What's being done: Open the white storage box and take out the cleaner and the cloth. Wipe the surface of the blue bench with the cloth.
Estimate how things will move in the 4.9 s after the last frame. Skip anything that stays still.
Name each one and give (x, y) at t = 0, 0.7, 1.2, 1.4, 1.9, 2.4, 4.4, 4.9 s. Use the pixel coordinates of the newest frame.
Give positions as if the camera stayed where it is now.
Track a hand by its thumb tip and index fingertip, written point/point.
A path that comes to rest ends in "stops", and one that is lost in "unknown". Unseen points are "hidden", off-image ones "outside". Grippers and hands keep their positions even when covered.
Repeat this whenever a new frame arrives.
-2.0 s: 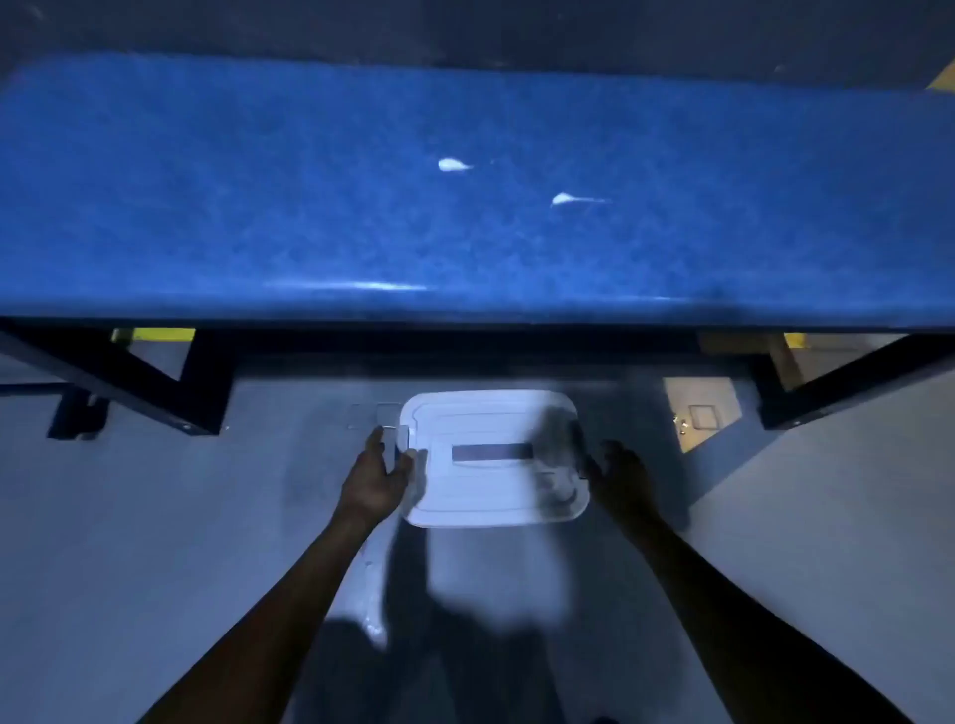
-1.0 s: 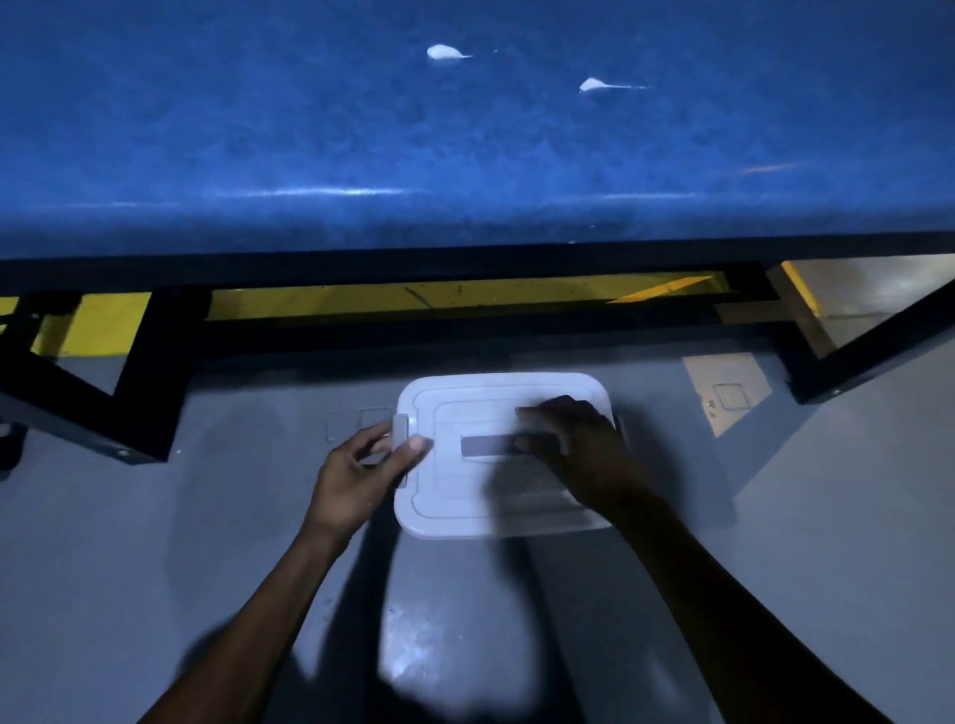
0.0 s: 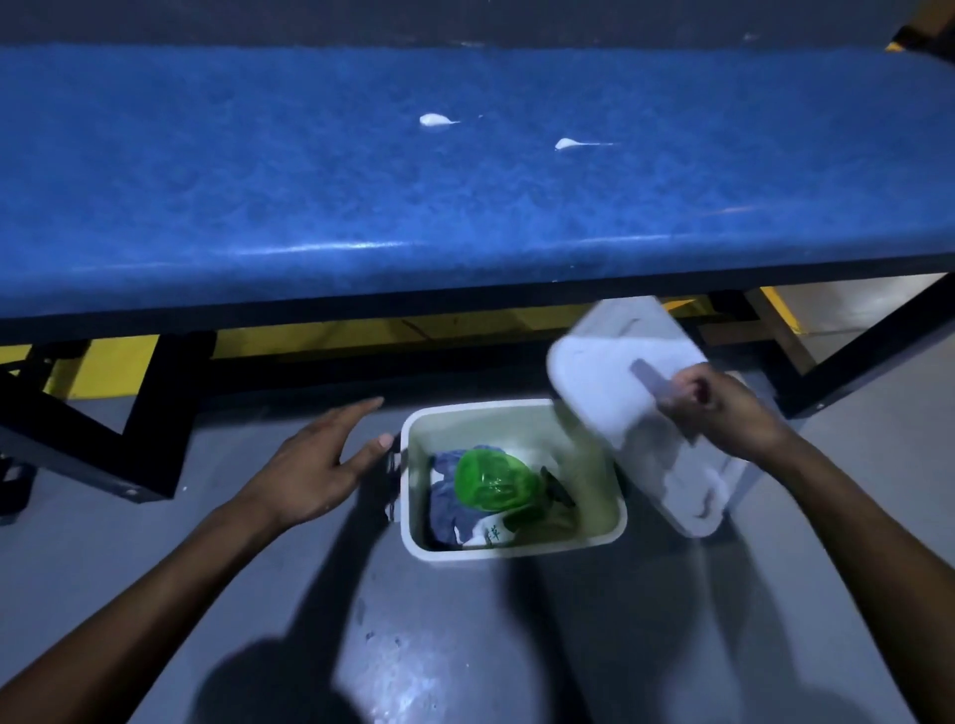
white box lid with grey handle: (657, 411) (684, 557) stops
green spray bottle: (500, 481) (500, 481) (470, 463) (409, 482) (340, 500) (263, 514) (145, 418) (145, 418)
blue cloth: (451, 503) (451, 503) (451, 503) (451, 503) (451, 503) (452, 489) (319, 559) (273, 613)
left hand: (388, 437)/(380, 397) (403, 445)/(412, 427) (402, 417)/(406, 426) (399, 398)/(440, 464) (340, 460)/(356, 448) (267, 529)/(253, 496) (367, 638)/(374, 546) (343, 583)/(378, 555)
right hand: (657, 405)/(675, 404) (577, 422)/(579, 412) (486, 503)/(474, 423) (445, 490)/(412, 421) (460, 461)/(451, 409) (455, 513)/(468, 466) (401, 611)/(429, 578) (426, 681)/(427, 655)

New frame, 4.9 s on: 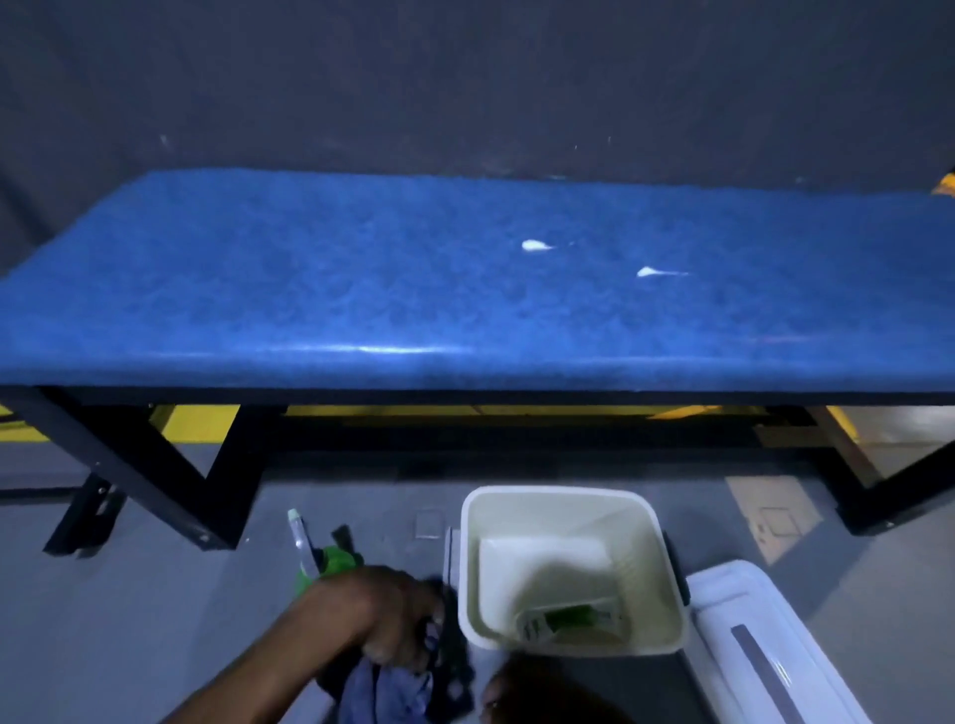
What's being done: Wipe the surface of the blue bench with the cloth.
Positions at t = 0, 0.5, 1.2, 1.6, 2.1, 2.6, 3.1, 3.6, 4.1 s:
blue cloth: (391, 679) (646, 117) (543, 168) (688, 175) (696, 176) (540, 87) (810, 240) (671, 154) (589, 139)
left hand: (432, 658)/(461, 634) (560, 173)/(538, 153) (426, 236)/(418, 206) (422, 234)/(418, 206) (413, 233)/(414, 201) (407, 231)/(412, 201) stops
right hand: outside (644, 423)/(616, 433) (529, 244)/(545, 220) (635, 293)/(655, 252) (660, 242)/(673, 241) (483, 200)/(512, 231) (784, 250)/(815, 246) (636, 283)/(646, 274) (523, 228)/(552, 233)

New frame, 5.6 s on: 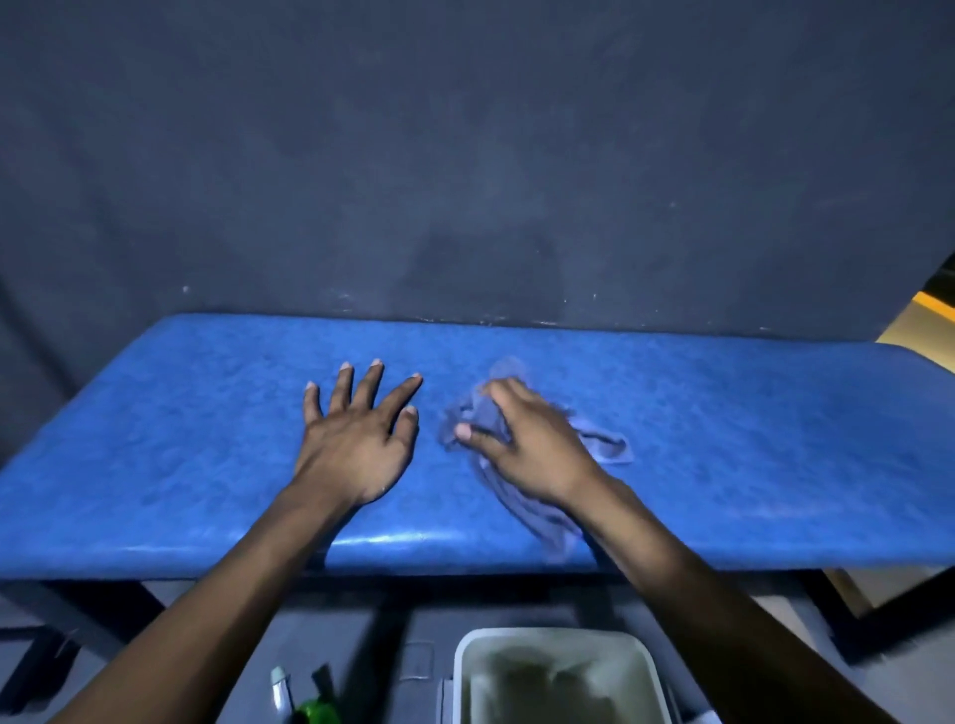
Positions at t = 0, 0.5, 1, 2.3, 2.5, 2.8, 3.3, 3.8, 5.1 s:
blue cloth: (522, 451) (661, 430) (709, 493) (529, 428) (606, 408) (676, 512) (621, 434) (528, 417) (644, 486)
right hand: (475, 433)/(493, 416) (587, 379)/(606, 399) (694, 465)/(701, 450) (473, 409)/(499, 395) (583, 383)/(607, 378) (597, 472)/(612, 448) (600, 404)/(625, 399) (506, 392)/(525, 385) (601, 462)/(605, 437)

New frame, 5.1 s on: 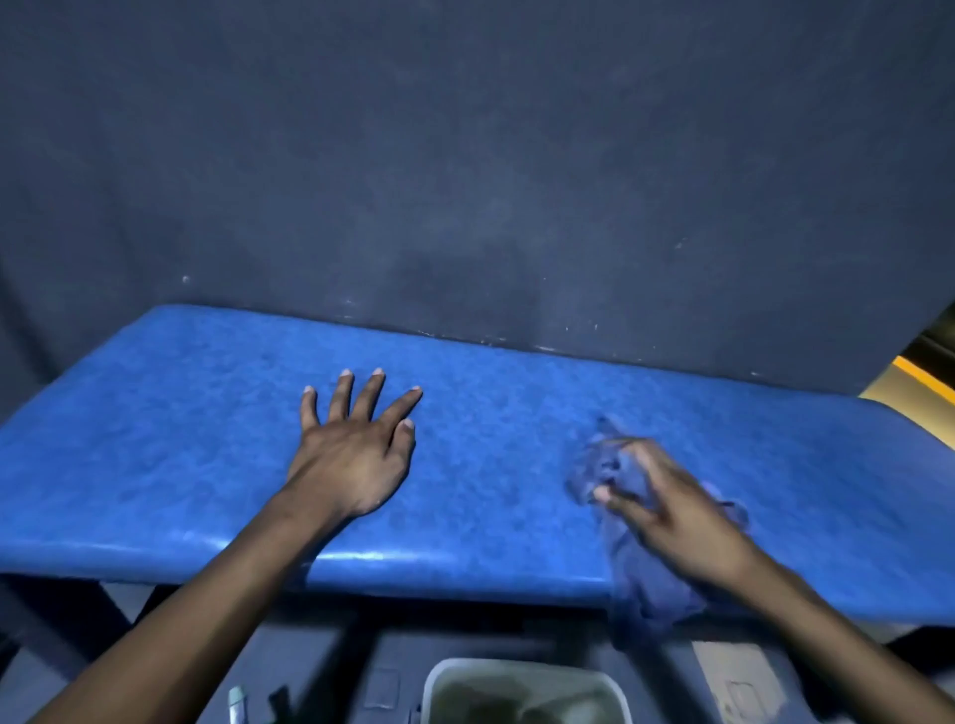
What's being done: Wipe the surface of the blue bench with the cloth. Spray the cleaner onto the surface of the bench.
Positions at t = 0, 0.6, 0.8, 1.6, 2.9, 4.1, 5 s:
green spray bottle: (239, 708) (239, 708) (239, 708) (239, 708) outside (693, 561) (663, 570)
blue cloth: (645, 522) (599, 562) (638, 515) (537, 611) outside stops
left hand: (405, 420)/(413, 380) (405, 421)/(412, 384) (405, 421)/(411, 383) (414, 442)/(425, 417) outside (430, 463)/(422, 412) (429, 463)/(424, 413)
right hand: (598, 493)/(602, 469) (539, 514)/(543, 475) (593, 460)/(608, 450) (497, 537)/(510, 505) outside (577, 446)/(575, 446) (549, 439)/(567, 471)

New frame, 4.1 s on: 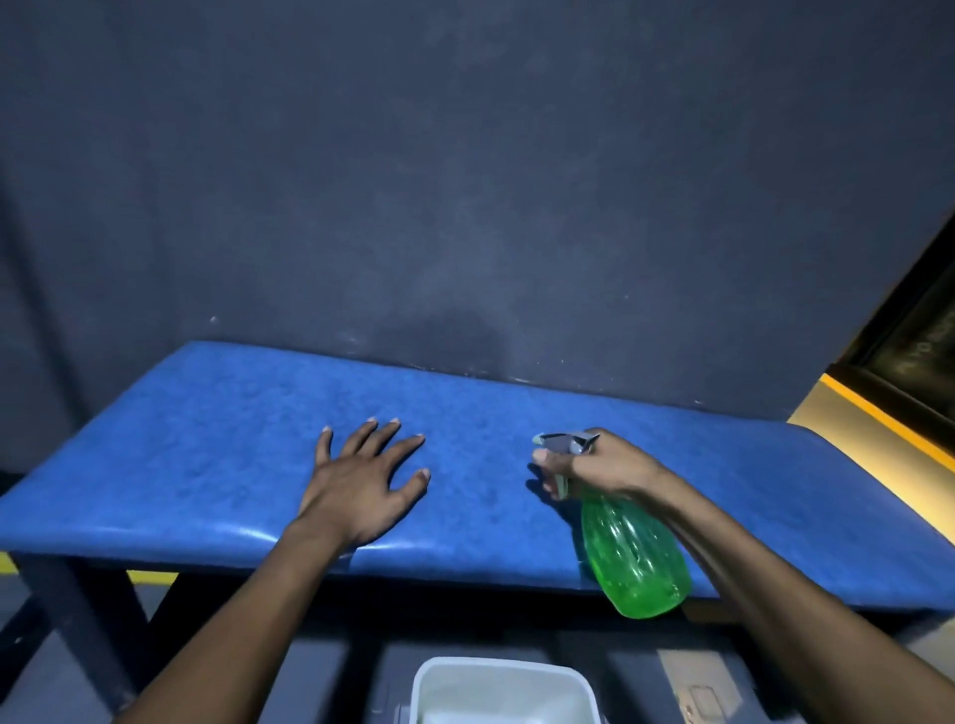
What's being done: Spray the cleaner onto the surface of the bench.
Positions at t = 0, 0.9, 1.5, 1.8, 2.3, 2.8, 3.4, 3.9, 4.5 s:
green spray bottle: (627, 540) (604, 548) (626, 570) (569, 552) (645, 555) (631, 572) (627, 574) (673, 589) outside
left hand: (424, 469)/(417, 430) (424, 469)/(419, 431) (425, 468)/(419, 432) (425, 470)/(418, 432) (424, 470)/(417, 432) (424, 469)/(418, 432) (423, 471)/(418, 434) (424, 474)/(417, 438) (285, 678)/(314, 646)
right hand: (539, 453)/(538, 454) (518, 448)/(531, 472) (524, 459)/(544, 489) (481, 438)/(496, 470) (560, 443)/(569, 461) (527, 458)/(547, 492) (545, 453)/(561, 487) (609, 468)/(603, 493) outside/(360, 715)

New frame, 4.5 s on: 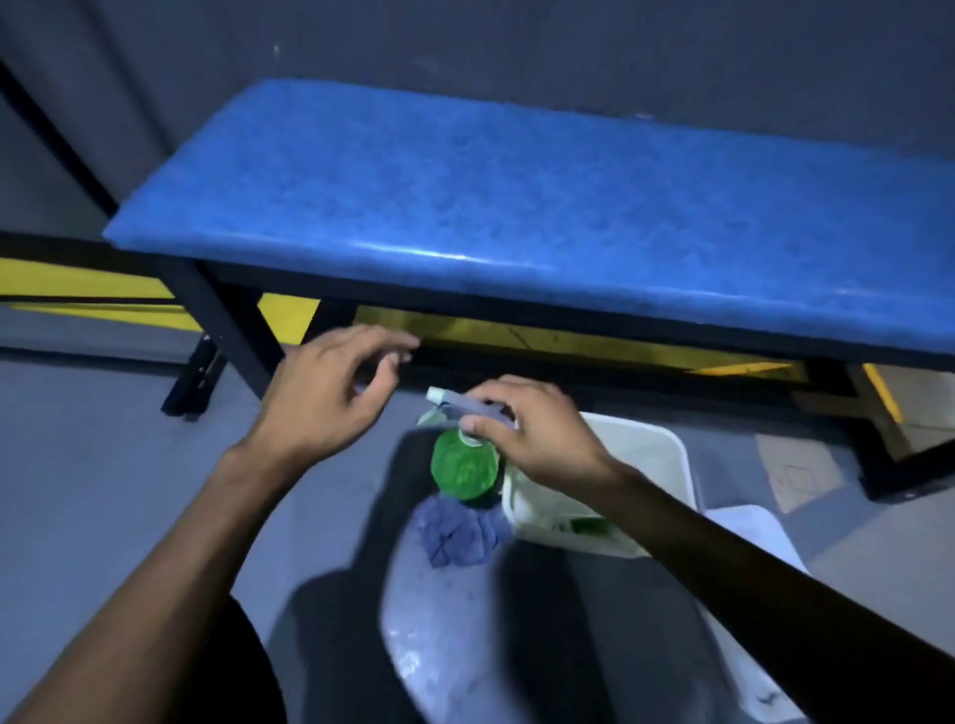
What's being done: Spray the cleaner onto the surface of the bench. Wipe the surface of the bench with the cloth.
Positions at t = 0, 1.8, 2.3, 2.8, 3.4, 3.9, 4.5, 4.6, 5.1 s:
green spray bottle: (464, 454) (444, 405) stops
blue cloth: (460, 531) (715, 232) (661, 186) (775, 237) (674, 189) (537, 115) (554, 145) (548, 132) (565, 171)
left hand: (394, 361)/(417, 342) (512, 168)/(507, 141) (508, 181)/(509, 146) (497, 176)/(503, 145) (495, 174)/(502, 143) (482, 178)/(468, 136) stops
right hand: (462, 422)/(464, 410) (726, 297)/(720, 208) (608, 150)/(647, 136) (752, 225)/(755, 211) (648, 213)/(653, 197) (523, 158)/(528, 160) (535, 176)/(541, 174) (519, 142)/(534, 144) (544, 166)/(554, 171)

